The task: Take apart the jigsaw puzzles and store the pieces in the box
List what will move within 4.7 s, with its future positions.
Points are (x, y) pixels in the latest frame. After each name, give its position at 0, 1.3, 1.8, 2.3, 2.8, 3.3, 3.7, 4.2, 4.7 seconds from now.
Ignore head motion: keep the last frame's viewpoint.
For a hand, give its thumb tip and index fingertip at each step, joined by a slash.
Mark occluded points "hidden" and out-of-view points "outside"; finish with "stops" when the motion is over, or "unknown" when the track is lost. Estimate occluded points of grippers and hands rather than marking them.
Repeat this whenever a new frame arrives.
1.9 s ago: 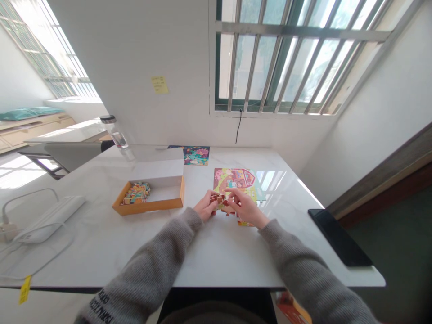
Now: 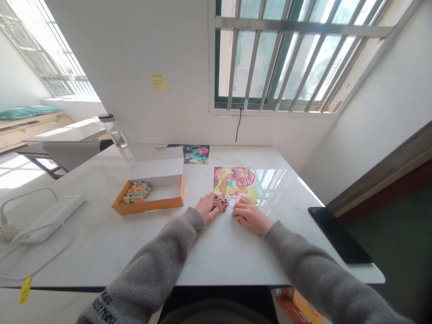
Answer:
yellow-green puzzle piece: (250, 225) (250, 225) (250, 225) (250, 225) (250, 225) (250, 225) (252, 228) (232, 214) hidden
right hand: (240, 215)/(234, 221) (242, 213)/(233, 206) (233, 206)/(231, 205) (245, 198)/(234, 198) (238, 208)/(235, 212) (248, 200)/(246, 204) (249, 234)/(255, 225) (234, 213)/(230, 211) (245, 197)/(244, 203)

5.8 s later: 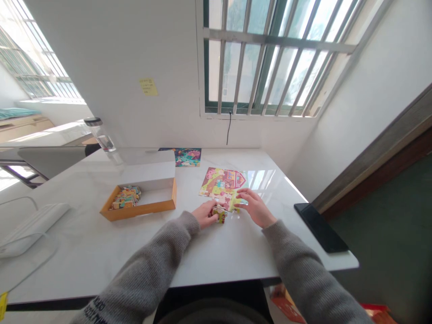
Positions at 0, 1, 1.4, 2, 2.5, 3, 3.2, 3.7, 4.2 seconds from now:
stack of puzzle pieces: (219, 213) (217, 213) (217, 213) (217, 215) (215, 209) (214, 206) (210, 201) (205, 201) (205, 206)
left hand: (216, 217)/(223, 207) (215, 216)/(219, 210) (215, 216)/(220, 210) (216, 217)/(222, 209) (215, 211)/(219, 202) (214, 209)/(214, 206) (211, 202)/(210, 200) (203, 197)/(203, 198) (201, 207)/(205, 201)
right hand: (243, 195)/(240, 194) (253, 200)/(249, 196) (256, 195)/(254, 193) (231, 205)/(229, 195) (235, 202)/(232, 202) (241, 198)/(238, 190) (236, 200)/(232, 200) (215, 206)/(211, 210) (216, 211)/(210, 217)

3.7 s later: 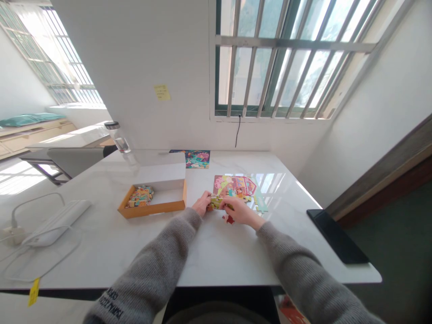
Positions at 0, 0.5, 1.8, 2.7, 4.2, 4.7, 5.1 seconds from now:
left hand: (212, 199)/(212, 199) (211, 208)/(214, 202) (208, 216)/(213, 205) (208, 213)/(211, 204) (213, 213)/(213, 205) (213, 212)/(212, 204) (212, 208)/(211, 202)
right hand: (225, 207)/(220, 212) (225, 213)/(220, 218) (224, 210)/(224, 208) (229, 223)/(236, 217) (240, 200)/(236, 192) (242, 207)/(237, 203) (236, 208)/(230, 204)

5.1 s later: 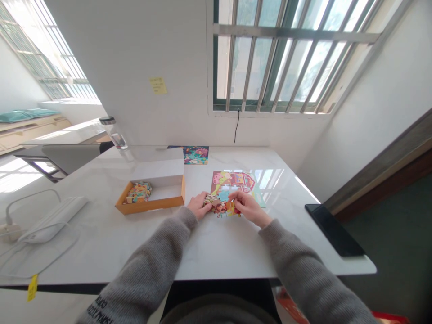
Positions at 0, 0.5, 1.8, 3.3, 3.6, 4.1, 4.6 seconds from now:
left hand: (211, 204)/(210, 198) (213, 210)/(212, 200) (213, 212)/(213, 200) (213, 209)/(211, 199) (213, 210)/(212, 199) (213, 216)/(212, 196) (211, 212)/(211, 199)
right hand: (235, 204)/(229, 200) (228, 204)/(225, 194) (231, 198)/(227, 195) (226, 203)/(228, 202) (228, 201)/(228, 202) (222, 208)/(213, 204) (231, 202)/(229, 195)

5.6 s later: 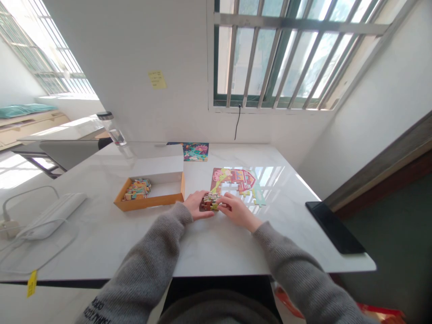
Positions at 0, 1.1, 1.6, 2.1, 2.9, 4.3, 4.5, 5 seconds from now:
red and green puzzle piece: hidden (235, 195) (236, 195) (221, 207) hidden hidden hidden hidden
pale green puzzle piece: (260, 202) (260, 202) (260, 202) (260, 202) hidden (247, 193) (250, 191) (231, 203)
right hand: (219, 207)/(217, 207) (236, 201)/(232, 186) (239, 188)/(240, 191) (226, 204)/(227, 206) (253, 187)/(253, 184) (247, 198)/(244, 191) (253, 193)/(248, 184) (228, 203)/(231, 205)

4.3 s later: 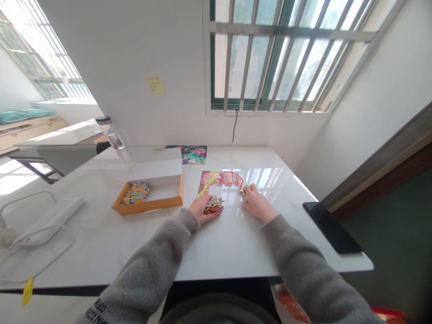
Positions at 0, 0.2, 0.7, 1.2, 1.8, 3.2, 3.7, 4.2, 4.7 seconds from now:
stack of puzzle pieces: (214, 205) (214, 205) (215, 204) (215, 203) (217, 205) (244, 189) (244, 188) (240, 189) (238, 191)
pink and yellow jigsaw puzzle: (221, 180) (221, 180) (221, 180) (221, 180) (221, 180) (226, 186) (230, 188) (224, 191) (223, 188)
pale green puzzle piece: (245, 195) (249, 193) (229, 205) (223, 204) hidden hidden hidden hidden hidden
left hand: (217, 214)/(216, 199) (218, 214)/(216, 199) (216, 211)/(215, 193) (216, 212)/(215, 193) (218, 213)/(216, 194) (216, 189)/(212, 180) (222, 198)/(218, 191) (218, 212)/(221, 202) (217, 202)/(223, 201)
right hand: (246, 200)/(242, 193) (251, 195)/(246, 185) (226, 205)/(229, 207) (225, 207)/(224, 198) (224, 212)/(219, 204) (243, 190)/(246, 184) (243, 185)/(245, 182) (239, 190)/(241, 183) (239, 190)/(240, 181)

